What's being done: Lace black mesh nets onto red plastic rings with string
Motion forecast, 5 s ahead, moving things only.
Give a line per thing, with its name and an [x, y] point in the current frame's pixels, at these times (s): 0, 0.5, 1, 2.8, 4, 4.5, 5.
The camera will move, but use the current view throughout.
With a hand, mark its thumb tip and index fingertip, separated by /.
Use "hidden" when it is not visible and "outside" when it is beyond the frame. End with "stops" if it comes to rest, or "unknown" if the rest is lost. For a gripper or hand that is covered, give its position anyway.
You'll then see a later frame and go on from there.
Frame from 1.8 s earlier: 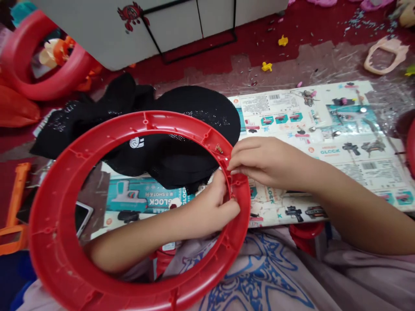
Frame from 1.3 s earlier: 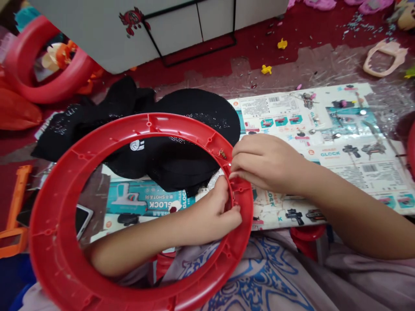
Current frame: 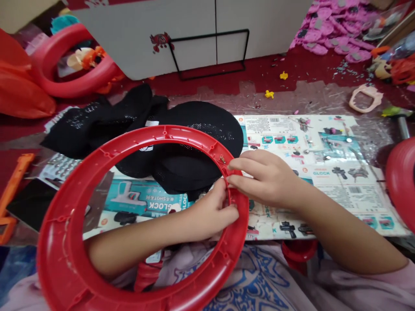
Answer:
red plastic ring: [144, 221] [139, 225] [137, 218] [230, 211] stops
black mesh net with white logo: hidden hidden hidden [284, 272] [292, 213] [286, 212] [298, 252]
left hand: [237, 210]/[239, 186] [237, 209]/[238, 187] [235, 205]/[237, 179] [263, 237]/[268, 196] unknown
right hand: [234, 179]/[237, 183] [235, 180]/[234, 185] [234, 178]/[231, 161] [283, 105]/[266, 121] [289, 159]/[272, 155] [285, 155]/[273, 154] [293, 202]/[272, 192]

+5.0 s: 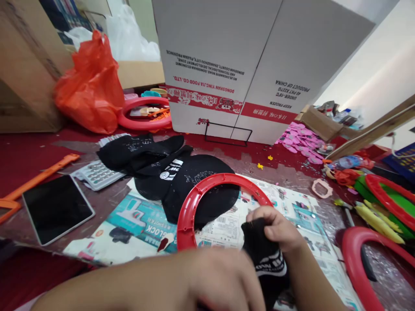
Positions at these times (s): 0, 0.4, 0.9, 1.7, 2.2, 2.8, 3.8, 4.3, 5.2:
red plastic ring: [228, 232] [228, 232] [226, 239] [227, 239] [227, 239] [227, 238] [226, 240] [216, 235] [221, 250]
black mesh net with white logo: [266, 262] [245, 247] [227, 223] [225, 222] [225, 222] [227, 221] [228, 221] [223, 221] [223, 226]
left hand: outside/[251, 298] [229, 215]/[219, 212] [222, 180]/[221, 182] [222, 177]/[217, 184] [222, 177]/[218, 183] [222, 181]/[228, 181] [223, 186]/[230, 180] [223, 185]/[229, 178] [228, 181]/[227, 181]
right hand: [267, 234]/[256, 230] [241, 216]/[240, 218] [231, 185]/[226, 184] [232, 189]/[223, 183] [233, 189]/[223, 182] [239, 184]/[231, 184] [240, 183]/[233, 180] [235, 182]/[232, 183] [236, 191]/[229, 192]

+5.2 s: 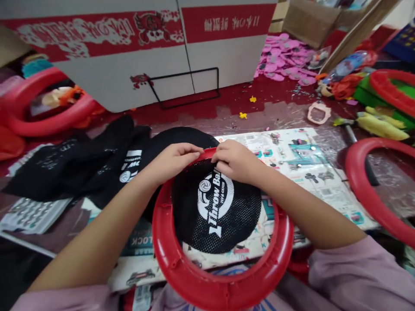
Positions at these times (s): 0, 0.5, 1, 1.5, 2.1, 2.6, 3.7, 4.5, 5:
red plastic ring: [223, 227] [223, 231] [223, 231] [223, 230] [217, 236] [217, 238] [213, 237] [210, 238] [210, 237]
black mesh net with white logo: [217, 204] [217, 205] [217, 205] [218, 205] [213, 207] [213, 208] [211, 206] [204, 211] [204, 210]
left hand: [203, 154]/[206, 153] [205, 161]/[203, 164] [206, 162]/[204, 164] [205, 161]/[203, 166] [189, 170]/[186, 174] [201, 166]/[202, 169] [199, 166]/[197, 168] stops
right hand: [219, 162]/[213, 165] [214, 163]/[210, 165] [216, 163]/[214, 168] [215, 163]/[215, 167] [225, 175]/[229, 178] [210, 168]/[215, 167] [220, 167]/[226, 171] [220, 177]/[216, 175] [213, 181]/[212, 168]

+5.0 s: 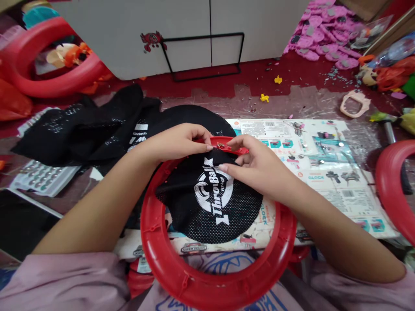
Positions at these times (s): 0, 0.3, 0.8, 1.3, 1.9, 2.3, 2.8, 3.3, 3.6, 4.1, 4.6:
left hand: [212, 149]/[210, 149] [212, 148]/[210, 149] [212, 150]/[211, 151] [212, 147]/[212, 149] [217, 144]/[226, 144] [222, 152]/[219, 153] [222, 150]/[218, 153] [221, 150]/[219, 154] [221, 152]/[218, 154] [220, 152]/[216, 156] [221, 152]/[215, 154]
right hand: [226, 166]/[226, 151] [235, 156]/[220, 160] [230, 155]/[217, 159] [231, 156]/[219, 160] [236, 162]/[233, 135] [243, 156]/[225, 147] [242, 154]/[225, 153] [237, 157]/[225, 160] [239, 157]/[225, 160] [244, 154]/[221, 144] [238, 158]/[218, 151]

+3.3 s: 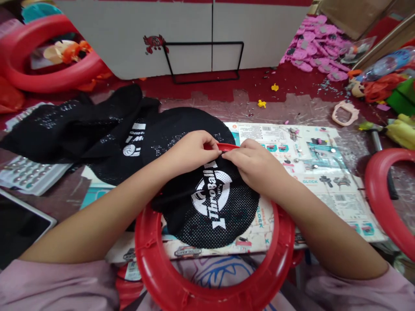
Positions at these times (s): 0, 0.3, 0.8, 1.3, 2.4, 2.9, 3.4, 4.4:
right hand: [236, 159]/[223, 162] [237, 160]/[223, 162] [242, 157]/[220, 146] [236, 160]/[216, 153] [238, 161]/[228, 158] [236, 161]/[226, 156] [236, 172]/[230, 169] [238, 161]/[230, 159]

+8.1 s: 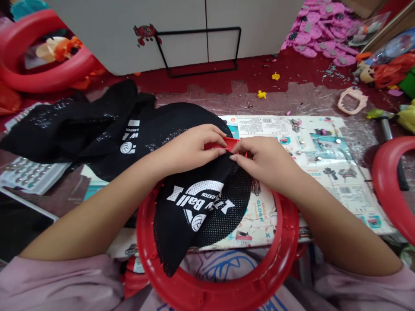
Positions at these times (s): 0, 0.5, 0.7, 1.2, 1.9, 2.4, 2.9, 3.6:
left hand: [224, 150]/[228, 152] [222, 145]/[221, 151] [222, 145]/[221, 151] [222, 149]/[220, 149] [213, 143]/[219, 139] [219, 146]/[216, 149] [217, 142]/[213, 148] [213, 147]/[210, 152]
right hand: [234, 156]/[233, 159] [241, 153]/[231, 156] [238, 152]/[231, 154] [239, 162]/[238, 161] [234, 164]/[229, 157] [240, 158]/[225, 154] [237, 155]/[227, 149] [245, 160]/[230, 159]

